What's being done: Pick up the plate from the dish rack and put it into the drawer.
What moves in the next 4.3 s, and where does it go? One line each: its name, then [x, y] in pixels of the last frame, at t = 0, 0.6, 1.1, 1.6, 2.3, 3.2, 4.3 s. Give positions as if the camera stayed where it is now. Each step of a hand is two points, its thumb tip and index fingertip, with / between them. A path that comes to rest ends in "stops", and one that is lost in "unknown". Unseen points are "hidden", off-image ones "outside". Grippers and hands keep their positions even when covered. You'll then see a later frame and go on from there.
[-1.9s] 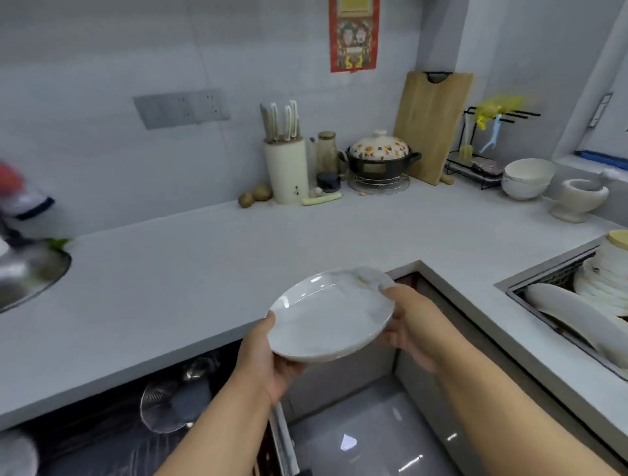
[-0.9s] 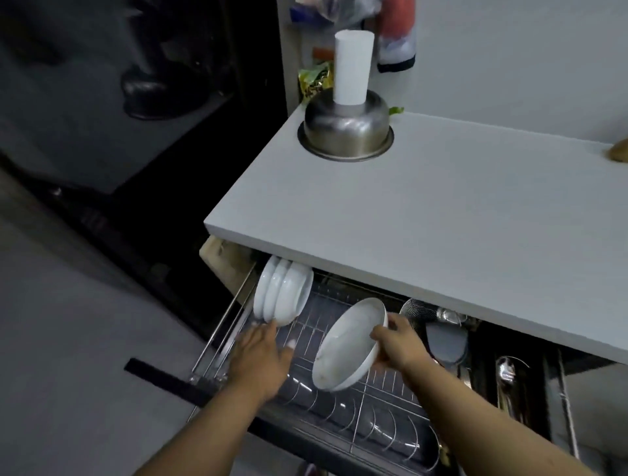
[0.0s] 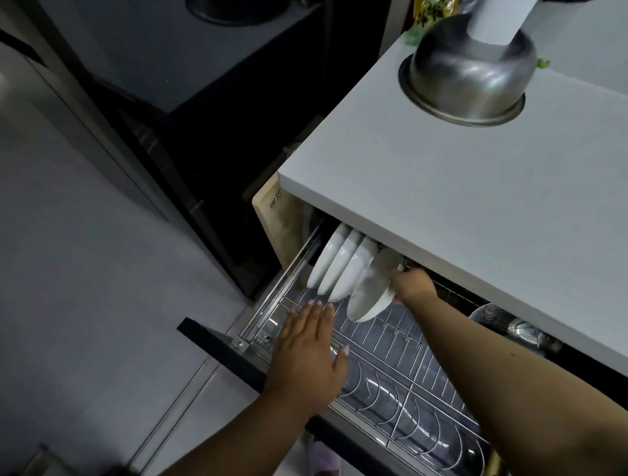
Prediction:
left hand: [344, 352]/[326, 319] [342, 349]/[325, 315] [346, 340]/[333, 303] [592, 380]/[568, 333] outside unknown
right hand: [389, 275]/[390, 281] [366, 253]/[375, 263] [395, 294]/[403, 286] outside unknown

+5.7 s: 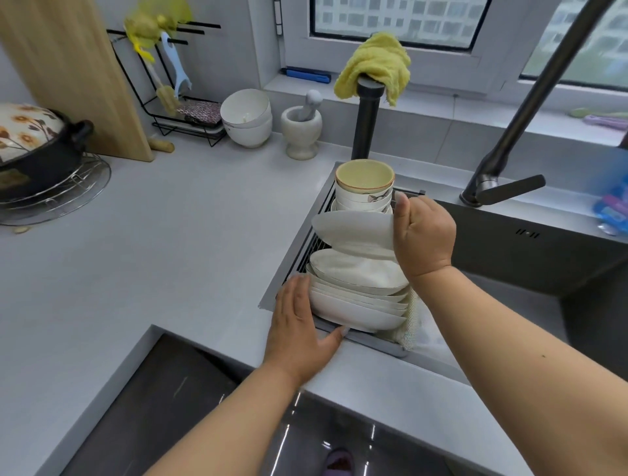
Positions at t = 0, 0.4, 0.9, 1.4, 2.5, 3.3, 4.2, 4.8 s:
white plate: [361, 234] [353, 320] outside hidden hidden hidden hidden hidden
left hand: [346, 323]/[306, 270] [262, 292]/[293, 300] outside unknown
right hand: [409, 191]/[406, 222] [445, 242]/[437, 297] outside unknown

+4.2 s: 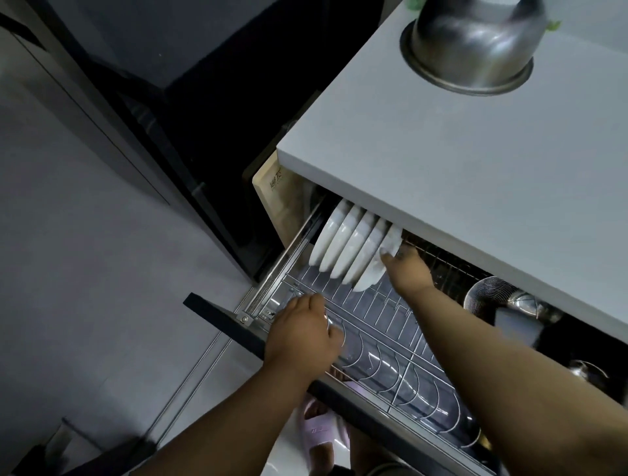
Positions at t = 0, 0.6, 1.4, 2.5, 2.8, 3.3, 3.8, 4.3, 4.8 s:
left hand: [334, 319]/[321, 291] [420, 318]/[416, 288] outside unknown
right hand: [382, 249]/[398, 251] [569, 332]/[568, 315] outside unknown

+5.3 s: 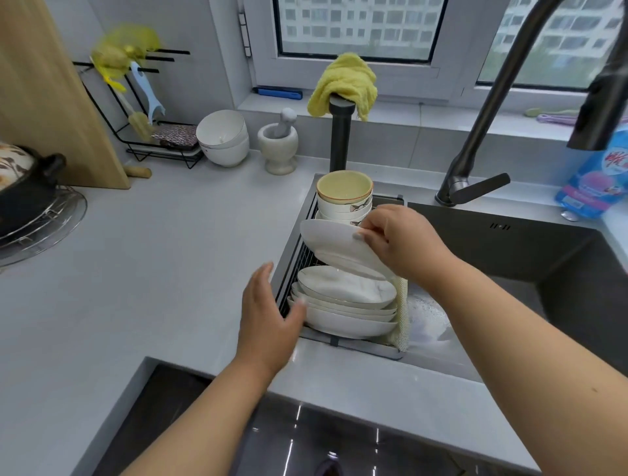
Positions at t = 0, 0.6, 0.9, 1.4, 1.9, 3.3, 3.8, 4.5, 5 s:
white plate: [348, 249] [329, 378] outside hidden hidden hidden hidden hidden hidden
left hand: [301, 293]/[268, 258] [268, 452]/[283, 390] outside unknown
right hand: [354, 226]/[363, 232] [416, 409]/[399, 364] outside unknown

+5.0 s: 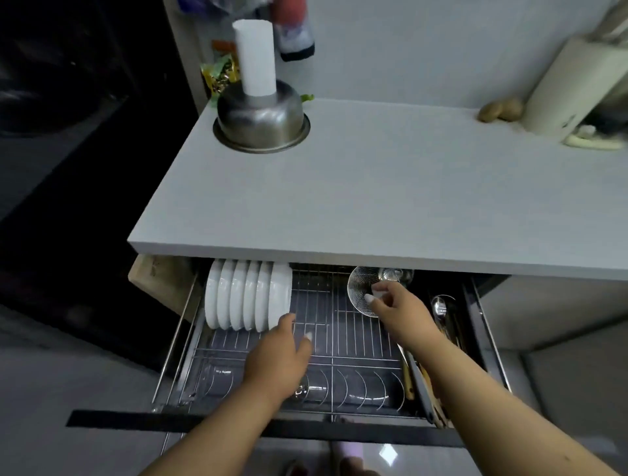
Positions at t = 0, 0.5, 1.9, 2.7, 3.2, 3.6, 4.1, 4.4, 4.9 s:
left hand: [309, 329]/[295, 308] [447, 304]/[433, 283] outside outside outside outside outside outside outside
right hand: [367, 294]/[372, 286] [566, 311]/[564, 298] outside outside outside outside outside outside outside

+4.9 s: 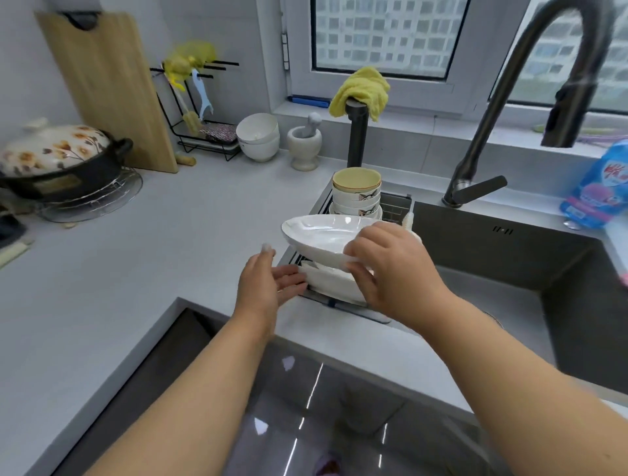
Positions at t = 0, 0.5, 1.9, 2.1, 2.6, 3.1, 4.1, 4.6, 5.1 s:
white plate: [339, 241] outside hidden hidden hidden hidden hidden hidden hidden
left hand: [269, 245]/[280, 252] outside/[154, 448] unknown
right hand: [351, 262]/[352, 257] [278, 446]/[280, 409] unknown

